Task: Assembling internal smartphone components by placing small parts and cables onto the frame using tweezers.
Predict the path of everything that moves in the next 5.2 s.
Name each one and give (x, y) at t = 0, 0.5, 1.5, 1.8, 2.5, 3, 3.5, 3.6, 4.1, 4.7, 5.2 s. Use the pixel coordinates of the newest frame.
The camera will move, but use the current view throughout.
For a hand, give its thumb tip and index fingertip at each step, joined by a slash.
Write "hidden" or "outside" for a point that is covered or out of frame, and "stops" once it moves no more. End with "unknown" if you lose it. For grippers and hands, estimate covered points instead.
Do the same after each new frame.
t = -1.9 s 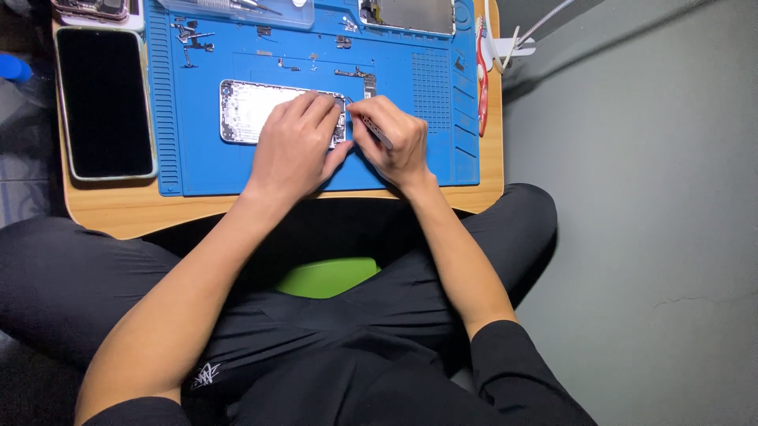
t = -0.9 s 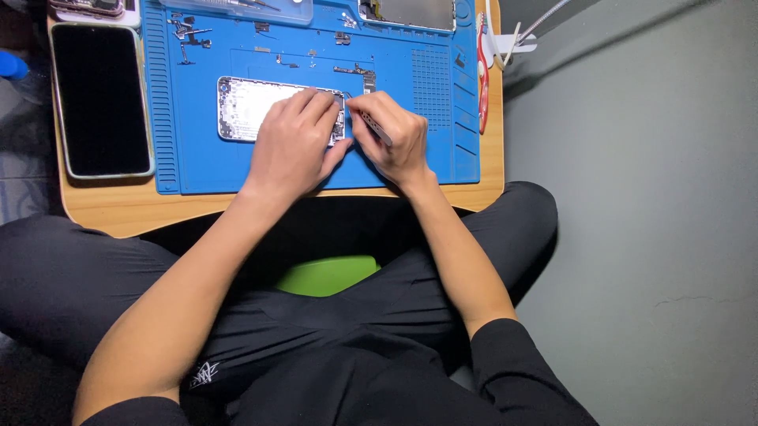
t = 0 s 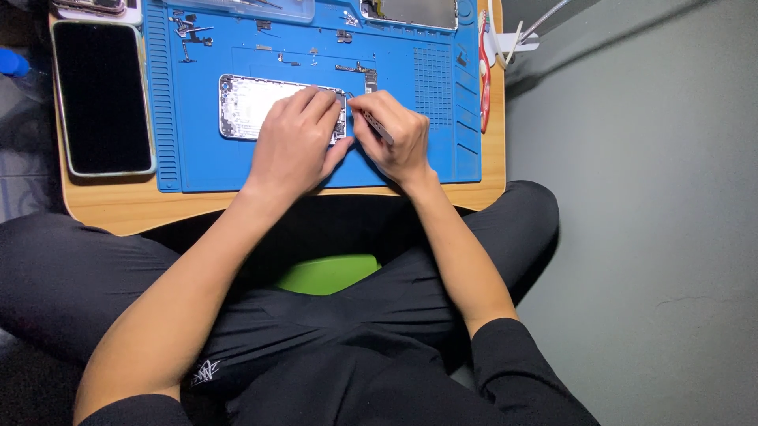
metal tweezers: (373, 123) (374, 123) (385, 120) (457, 87) (449, 65) (447, 69) (447, 78) stops
blue screwdriver: hidden hidden hidden hidden hidden hidden hidden hidden hidden (392, 62) (368, 76)
right hand: (354, 104)/(346, 107) (355, 105)/(346, 108) (362, 99)/(353, 102) (446, 68)/(438, 58) (448, 71)/(451, 55) (447, 77)/(448, 59) (369, 32)/(364, 24) (319, 26)/(315, 20) outside (390, 65)/(389, 45) (359, 83)/(370, 63)

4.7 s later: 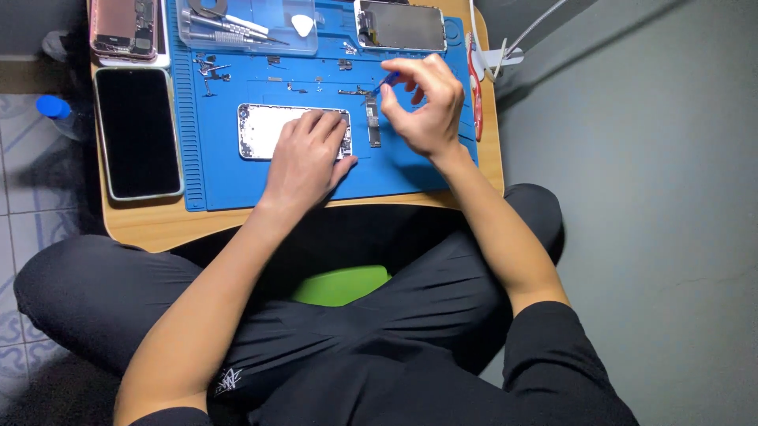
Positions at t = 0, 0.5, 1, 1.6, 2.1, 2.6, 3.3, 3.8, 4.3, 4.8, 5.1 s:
blue screwdriver: (386, 82) (366, 95) (361, 89) (357, 92) (354, 96) (349, 94) (352, 101) (348, 103) (349, 104) (354, 94) (352, 101)
right hand: (385, 84)/(383, 67) (359, 102)/(368, 84) (351, 103)/(366, 74) (348, 105)/(362, 78) (349, 107)/(357, 85) (347, 97)/(347, 86) (346, 95)/(352, 86) (348, 98)/(345, 84) (345, 96)/(352, 96) (355, 93)/(349, 79) (349, 98)/(351, 90)

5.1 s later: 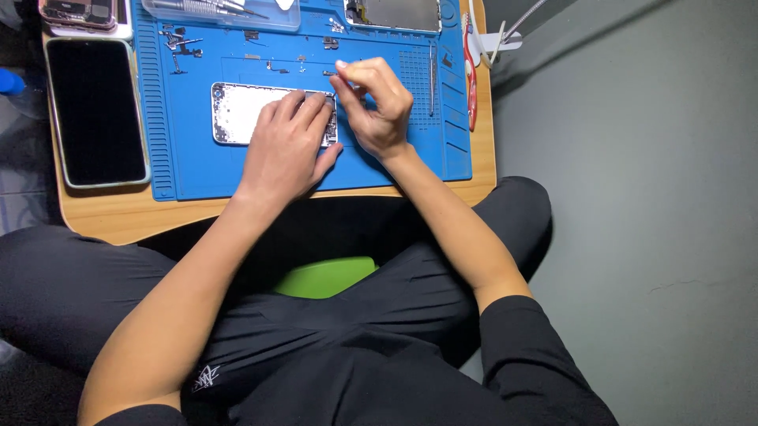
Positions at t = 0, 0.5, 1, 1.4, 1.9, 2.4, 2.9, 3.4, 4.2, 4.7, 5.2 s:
left hand: (339, 146)/(327, 104) (341, 147)/(319, 101) (311, 102)/(309, 96) (311, 100)/(309, 97) (312, 101)/(307, 100) (312, 104)/(297, 97) (312, 105)/(296, 95) (313, 104)/(300, 96) (313, 104)/(299, 96) (313, 102)/(308, 96) (315, 104)/(313, 101)
right hand: (334, 80)/(337, 70) (338, 77)/(334, 62) (333, 79)/(335, 69) (332, 82)/(330, 69) (333, 83)/(328, 68) (335, 75)/(336, 57) (335, 77)/(338, 54) (335, 77)/(338, 58) (335, 80)/(335, 65) (338, 81)/(336, 60) (348, 79)/(339, 57)

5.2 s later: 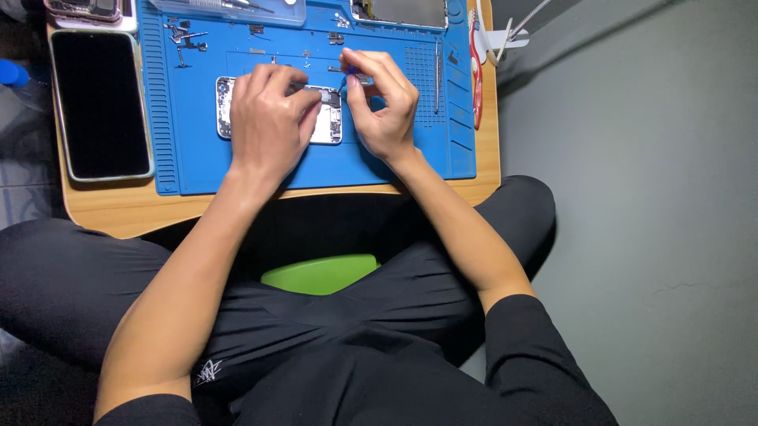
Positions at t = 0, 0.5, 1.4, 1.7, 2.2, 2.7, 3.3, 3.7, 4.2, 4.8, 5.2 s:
metal tweezers: (437, 77) (437, 77) (437, 77) (437, 77) (437, 77) (437, 77) (437, 78) (438, 78) (425, 85) (408, 88) (403, 90)
blue screwdriver: (347, 75) (344, 71) (358, 75) (358, 54) outside outside stops
left hand: (319, 100)/(317, 97) (319, 100)/(319, 97) (334, 97)/(333, 99) (329, 97)/(334, 98) (334, 95)/(324, 99) (333, 88)/(333, 84) (336, 105)/(338, 105) (337, 104)/(340, 105) (340, 101)/(340, 103) (342, 106)/(343, 109) (347, 112)/(346, 116)
right hand: (353, 75)/(344, 52) (344, 76)/(341, 52) (364, 74)/(372, 44) (387, 46)/(387, 39) outside outside (434, 70)/(440, 65) (440, 56)/(426, 59) (400, 86)/(393, 72) (391, 82)/(374, 98) (385, 83)/(369, 102)

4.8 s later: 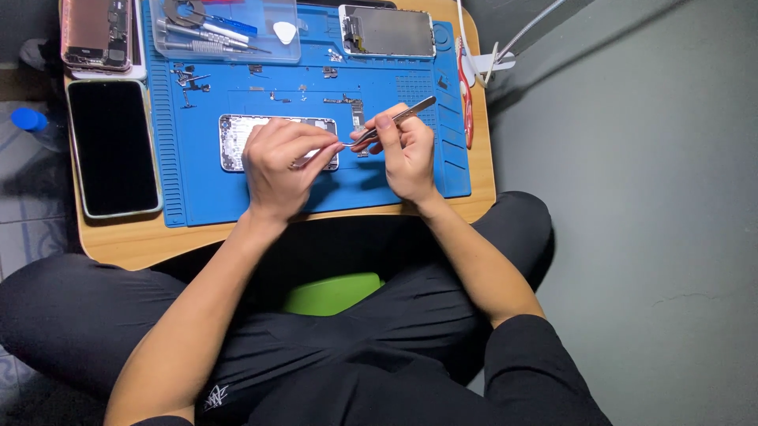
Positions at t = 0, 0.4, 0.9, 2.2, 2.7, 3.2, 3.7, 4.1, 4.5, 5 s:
metal tweezers: (396, 121) (392, 123) (389, 122) (428, 106) (386, 142) (359, 160) (365, 148) (419, 97) (399, 92) (402, 90)
small black speaker module: (322, 124) (322, 124) (322, 124) (322, 126) (350, 131) (337, 142) (343, 142) (397, 92) (382, 95) (380, 94)
left hand: (336, 139)/(336, 141) (341, 144)/(340, 148) (341, 145)/(340, 147) (323, 115)/(311, 121) (340, 127)/(342, 128) (337, 140)/(339, 124) (342, 152)/(337, 124) (343, 156)/(342, 130) (335, 159)/(333, 137) (335, 160)/(334, 137)
right hand: (379, 117)/(365, 130) (374, 117)/(360, 134) (369, 119)/(359, 138) (418, 98)/(407, 91) (355, 129)/(367, 127) (347, 169)/(345, 172) (343, 167)/(356, 147) (394, 110)/(409, 84) (382, 111)/(387, 80) (381, 107)/(389, 74)

